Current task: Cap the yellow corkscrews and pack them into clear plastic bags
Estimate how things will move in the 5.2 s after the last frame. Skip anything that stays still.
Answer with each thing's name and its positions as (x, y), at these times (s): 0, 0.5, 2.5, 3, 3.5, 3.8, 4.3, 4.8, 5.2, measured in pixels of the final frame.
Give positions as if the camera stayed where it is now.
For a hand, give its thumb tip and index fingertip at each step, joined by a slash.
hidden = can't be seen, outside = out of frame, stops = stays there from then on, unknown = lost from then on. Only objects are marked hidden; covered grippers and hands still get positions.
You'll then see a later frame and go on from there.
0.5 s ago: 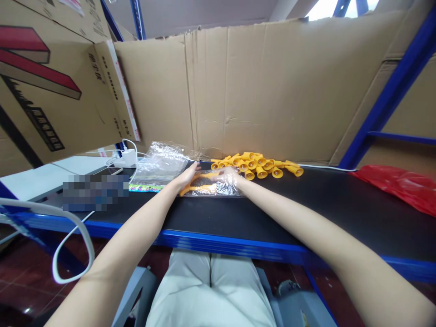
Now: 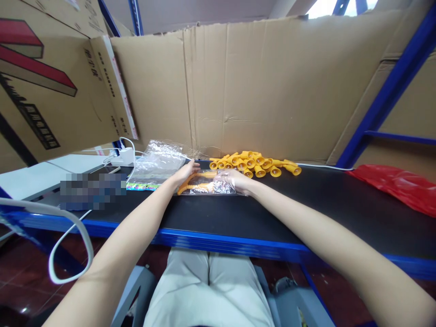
yellow corkscrew: hidden hidden hidden (253, 185) (244, 185) (233, 179) (231, 182) stops
left hand: (193, 160)/(201, 165) (200, 165)/(203, 169) (204, 170)/(202, 171) (204, 170)/(203, 171) (205, 169)/(208, 171) (206, 169)/(208, 174) (210, 169)/(209, 178) (205, 168)/(205, 168) (205, 167)/(206, 170)

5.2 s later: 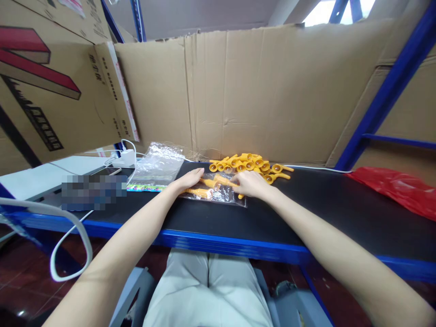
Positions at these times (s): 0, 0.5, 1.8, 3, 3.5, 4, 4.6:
yellow corkscrew: (227, 183) (217, 178) (217, 179) (217, 179) hidden hidden hidden
yellow corkscrew: hidden hidden (278, 171) (234, 184) (220, 186) (214, 182) (216, 184)
left hand: (205, 169)/(206, 172) (204, 166)/(206, 167) (210, 174)/(206, 167) (206, 167)/(205, 165) (201, 162)/(202, 162) (202, 163)/(203, 163) (202, 166)/(204, 166)
right hand: (234, 187)/(233, 186) (227, 182)/(229, 178) (281, 178)/(274, 175) (229, 186)/(226, 186) (231, 182)/(233, 184) (228, 189)/(223, 188) (289, 175)/(281, 164)

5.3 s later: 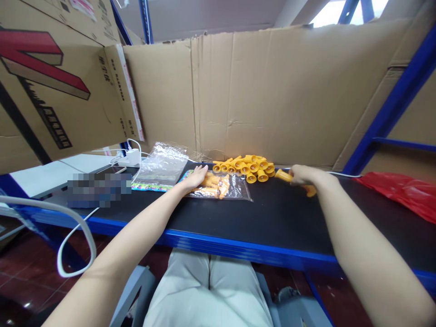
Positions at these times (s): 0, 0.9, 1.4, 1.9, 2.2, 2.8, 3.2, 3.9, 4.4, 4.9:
clear plastic bag: (218, 186) (218, 187) (217, 188) (217, 186) (216, 188) (218, 191) (211, 201) (220, 200) (227, 200) (224, 199)
yellow corkscrew: (293, 180) (233, 184) (224, 186) (222, 185) (219, 185) hidden hidden hidden hidden hidden
left hand: (207, 167)/(207, 167) (207, 166)/(209, 166) (215, 172)/(211, 165) (206, 161)/(208, 163) (202, 160)/(207, 162) (217, 176)/(209, 174) (219, 183)/(209, 184) (221, 174)/(218, 174) (214, 178)/(216, 173) (205, 180)/(210, 182)
right hand: (292, 184)/(291, 183) (234, 188)/(236, 191) (227, 184)/(224, 182) (230, 185)/(228, 181) (230, 188)/(226, 181) (249, 183)/(262, 201) (242, 194)/(244, 197) (249, 182)/(249, 182) (246, 181)/(242, 177) (247, 181)/(247, 183)

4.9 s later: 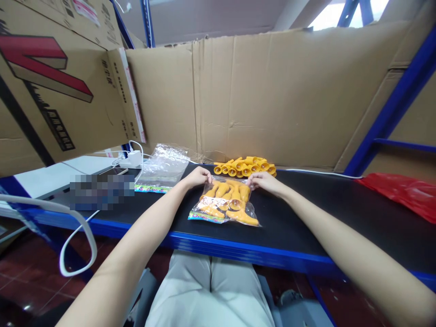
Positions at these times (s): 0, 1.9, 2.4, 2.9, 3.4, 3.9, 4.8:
clear plastic bag: (225, 201) hidden hidden (330, 180) (337, 183) stops
clear plastic bag: hidden (161, 169) (161, 169) (160, 169) (160, 170) (167, 162) (187, 174)
left hand: (206, 181)/(211, 183) (209, 169)/(215, 170) (184, 164)/(185, 159) (183, 174)/(180, 172) (181, 174)/(183, 174) (185, 163)/(190, 152) (196, 184)/(202, 189)

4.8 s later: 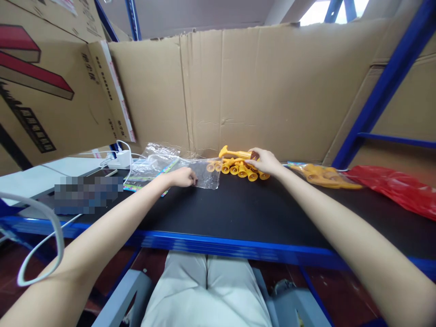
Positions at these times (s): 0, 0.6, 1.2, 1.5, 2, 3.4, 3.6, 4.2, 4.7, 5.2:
clear plastic bag: (178, 173) (188, 173) (200, 173) (205, 176) (199, 179) (192, 184) stops
yellow corkscrew: (237, 154) (230, 177) (222, 174) (221, 177) (204, 182) (196, 188) stops
yellow corkscrew: hidden hidden hidden hidden hidden hidden hidden (242, 159) (246, 158) (247, 171)
left hand: (189, 183)/(196, 187) (216, 179)/(207, 174) (219, 171)/(217, 175) (221, 170)/(221, 177) unknown
right hand: (246, 161)/(247, 155) (243, 181)/(240, 172) (229, 179)/(227, 171) (217, 183)/(218, 179) (215, 191)/(221, 187) (221, 187)/(216, 184) (242, 164)/(243, 167) (246, 159)/(246, 156) (251, 159)/(252, 156) (258, 172)/(259, 170)

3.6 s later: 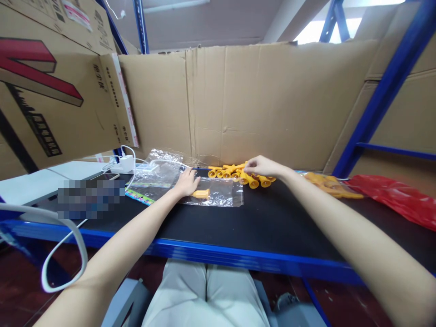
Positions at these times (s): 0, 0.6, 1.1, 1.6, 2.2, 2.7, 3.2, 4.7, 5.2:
yellow corkscrew: hidden (243, 166) (247, 165) (249, 179) (223, 188) (209, 186) (205, 183) stops
right hand: (244, 171)/(245, 175) (247, 166)/(247, 163) (252, 166)/(253, 163) (260, 180)/(260, 178) (230, 191)/(235, 190) (218, 193)/(218, 187) (211, 188)/(211, 187) (235, 173)/(228, 170) (231, 179)/(224, 174)

